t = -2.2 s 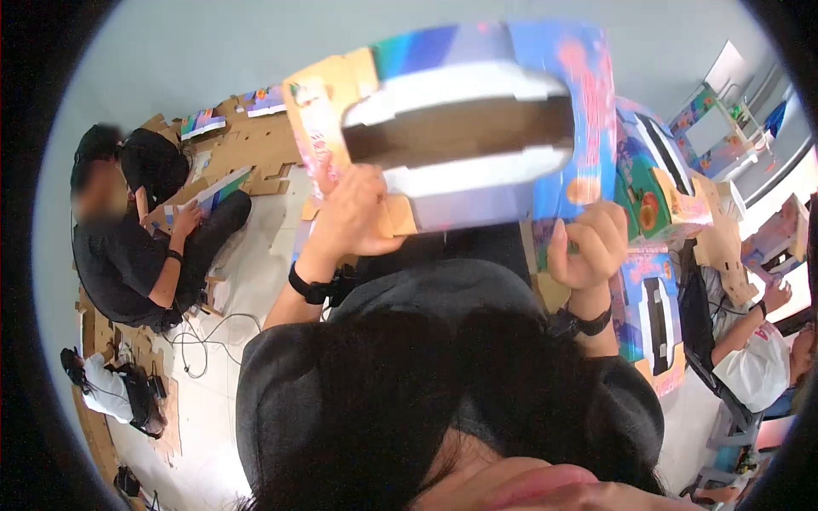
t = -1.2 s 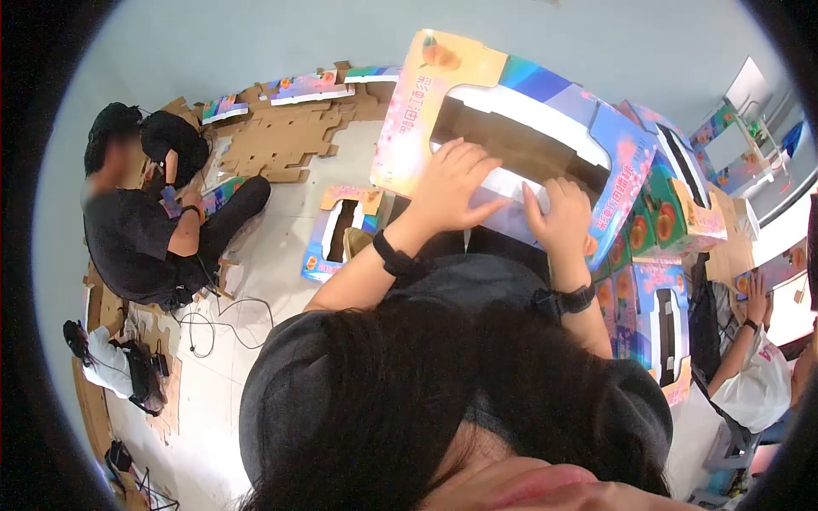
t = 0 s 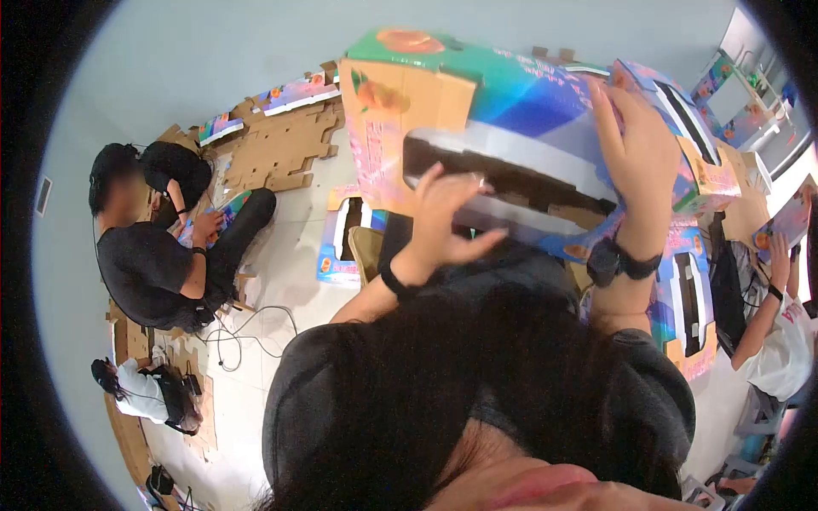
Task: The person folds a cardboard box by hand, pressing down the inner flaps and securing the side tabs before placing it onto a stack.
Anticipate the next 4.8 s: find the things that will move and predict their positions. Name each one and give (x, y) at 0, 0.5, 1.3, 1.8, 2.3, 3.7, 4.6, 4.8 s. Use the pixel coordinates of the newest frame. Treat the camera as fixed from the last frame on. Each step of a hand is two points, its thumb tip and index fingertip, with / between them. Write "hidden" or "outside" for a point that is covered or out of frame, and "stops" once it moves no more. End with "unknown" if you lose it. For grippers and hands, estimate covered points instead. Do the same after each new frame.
colorful peach-print cardboard box: (498, 147) (490, 161) (487, 156) (483, 152) (483, 155) (479, 134) (484, 117) (482, 115)
left hand: (501, 232)/(482, 184) (484, 241)/(518, 233) (401, 179)/(455, 134) (405, 161)/(459, 121) (404, 161)/(450, 123) (485, 177)/(465, 165) (474, 134)/(463, 134) (432, 160)/(433, 157)
right hand: (590, 93)/(607, 98) (577, 152)/(607, 121) (594, 148)/(613, 126) (590, 146)/(610, 126) (585, 145)/(609, 126) (534, 71)/(528, 53) (482, 166)/(497, 111) (483, 168)/(501, 121)

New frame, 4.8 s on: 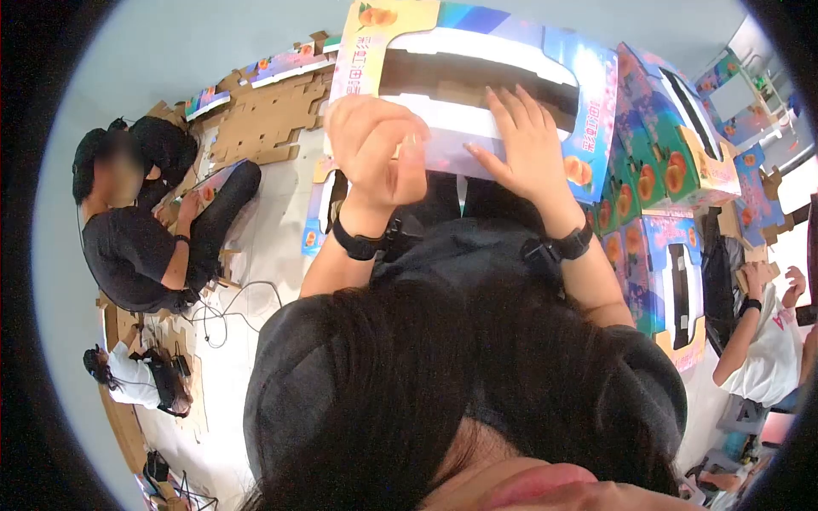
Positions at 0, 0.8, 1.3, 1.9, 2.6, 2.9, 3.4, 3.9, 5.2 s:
colorful peach-print cardboard box: (476, 87) (473, 99) (459, 134) (437, 148) (480, 96) (496, 120) outside (481, 78) (455, 120)
left hand: (416, 133)/(418, 130) (403, 126)/(415, 132) (326, 172)/(293, 127) (314, 186)/(274, 130) (375, 207)/(281, 133) (397, 208)/(332, 133) (331, 166)/(226, 159) (337, 179)/(298, 155) (434, 158)/(431, 154)
right hand: (474, 143)/(496, 94) (473, 159)/(493, 127) (474, 211)/(488, 151) (498, 196)/(511, 115) (602, 149)/(560, 78) (570, 132)/(576, 92) (564, 114)/(639, 40) (504, 184)/(462, 124) (468, 178)/(494, 171)

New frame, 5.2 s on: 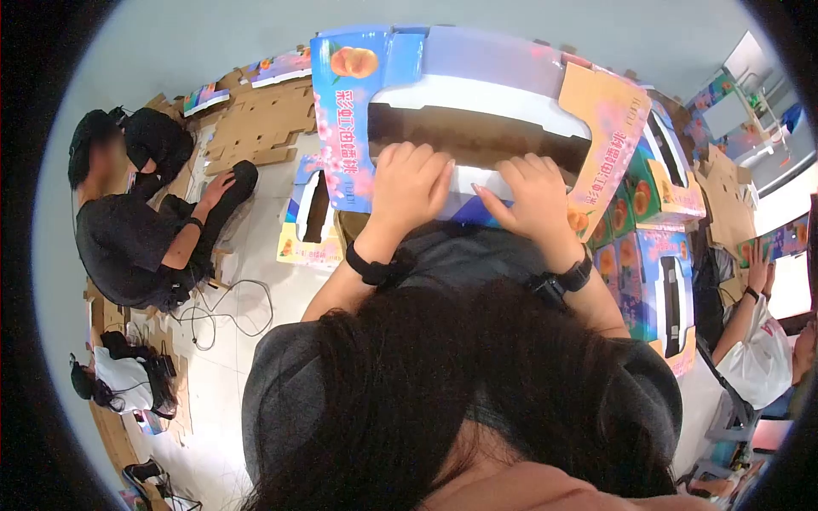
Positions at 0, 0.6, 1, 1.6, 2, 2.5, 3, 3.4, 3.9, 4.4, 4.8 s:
colorful peach-print cardboard box: (476, 130) (475, 133) (478, 127) (476, 133) (494, 122) (727, 219) (681, 310) (680, 303) stops
colorful peach-print cardboard box: (313, 211) (313, 211) (313, 211) (313, 211) (313, 211) (313, 211) (313, 211) (313, 211) (313, 211) (313, 211) (286, 176)
left hand: (448, 166)/(446, 162) (447, 168)/(444, 164) (416, 177)/(406, 147) (342, 187)/(343, 166) (299, 158)/(331, 145) (277, 158)/(312, 143) (265, 165)/(300, 152) (270, 164)/(301, 156) (267, 185)/(266, 180) (336, 263)/(323, 247) (350, 258)/(337, 239)
right hand: (480, 187)/(505, 181) (481, 188)/(501, 180) (487, 180)/(509, 175) (481, 233)/(479, 164) (507, 221)/(507, 154) (691, 279)/(748, 245) (672, 335)/(702, 300) (672, 261)/(690, 236) (543, 203)/(554, 174) (535, 201)/(546, 235) (539, 196)/(547, 220)

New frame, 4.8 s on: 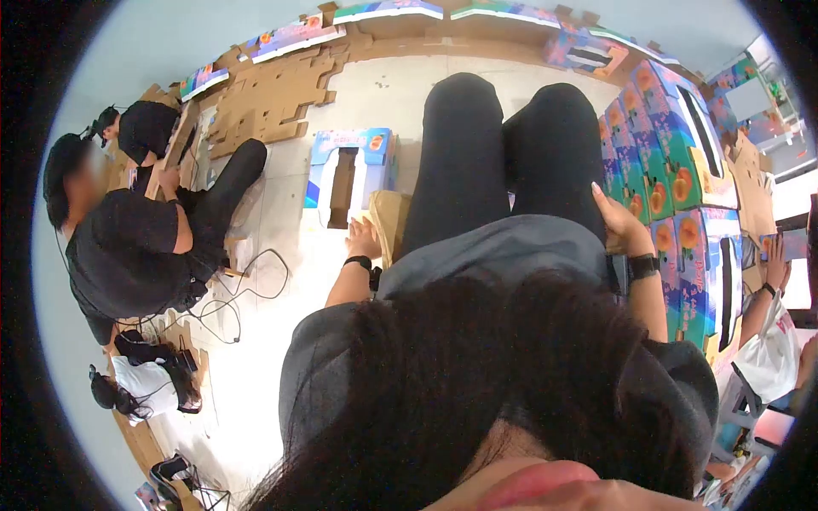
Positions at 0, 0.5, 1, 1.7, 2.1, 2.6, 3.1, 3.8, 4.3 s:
colorful peach-print cardboard box: (348, 187) (352, 211) (355, 220) (278, 63) outside (623, 61) (608, 75) (588, 77) (594, 82)
left hand: (379, 239)/(363, 218) (378, 255)/(364, 233) (377, 257)/(359, 241) (339, 148)/(282, 133) (498, 139)/(485, 75) (493, 147)/(529, 85) (510, 162)/(522, 95) (543, 113)/(533, 95) (543, 61)/(569, 58)
right hand: (593, 182)/(594, 202) (593, 186)/(598, 203) (597, 186)/(596, 198) (612, 191)/(624, 177) (679, 205)/(694, 197) (644, 150)/(663, 118) (604, 107)/(616, 117) (599, 98)/(606, 119) (601, 117)/(610, 137)

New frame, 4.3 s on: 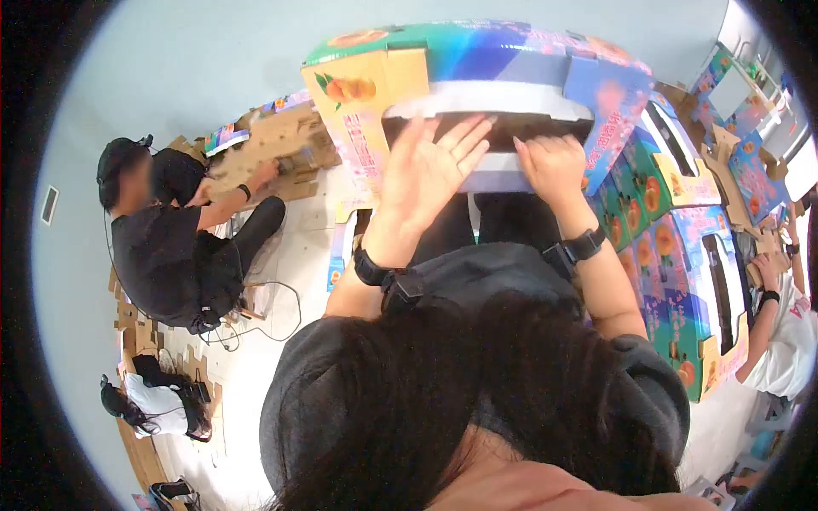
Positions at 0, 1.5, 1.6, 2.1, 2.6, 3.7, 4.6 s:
colorful peach-print cardboard box: (483, 112) (487, 130) (486, 129) (485, 127) (488, 134) (482, 104) (493, 103)
left hand: (413, 111)/(457, 100) (406, 166)/(446, 111) (406, 166)/(445, 107) (410, 159)/(453, 107) (425, 173)/(465, 119) (446, 201)/(500, 193) (445, 202)/(479, 191)
right hand: (515, 141)/(531, 157) (527, 172)/(533, 173) (526, 171)/(532, 173) (525, 171)/(533, 175) (531, 173)/(536, 172) (522, 116)/(535, 135) (536, 119)/(547, 139)

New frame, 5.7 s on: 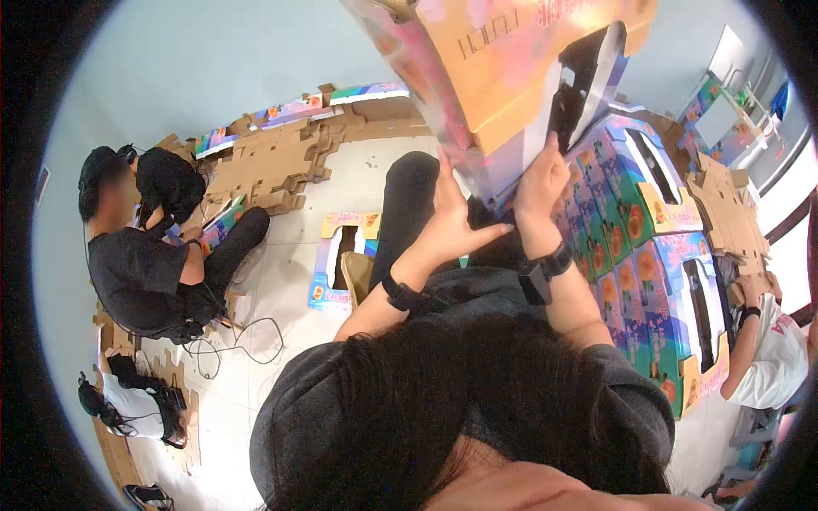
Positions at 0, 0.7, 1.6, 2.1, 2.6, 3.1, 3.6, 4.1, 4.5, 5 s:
colorful peach-print cardboard box: (524, 77) (508, 92) (539, 122) (531, 124) (519, 117) (528, 128) (529, 140) (530, 143) (530, 142) (520, 118)
left hand: (506, 230)/(442, 150) (483, 209)/(421, 140) (452, 210)/(418, 125) (441, 210)/(412, 132) (445, 202)/(417, 143) (441, 216)/(429, 161) (432, 220)/(408, 138) (403, 180)/(409, 118) (405, 182)/(412, 122) (410, 153)/(388, 94)
right hand: (552, 136)/(531, 167) (526, 142)/(515, 158) (624, 160)/(587, 132) (617, 148)/(593, 126) (610, 152)/(599, 127) (643, 177)/(626, 139) (650, 209)/(636, 154) (655, 207)/(641, 153) (653, 207)/(643, 151) (623, 150)/(674, 139)

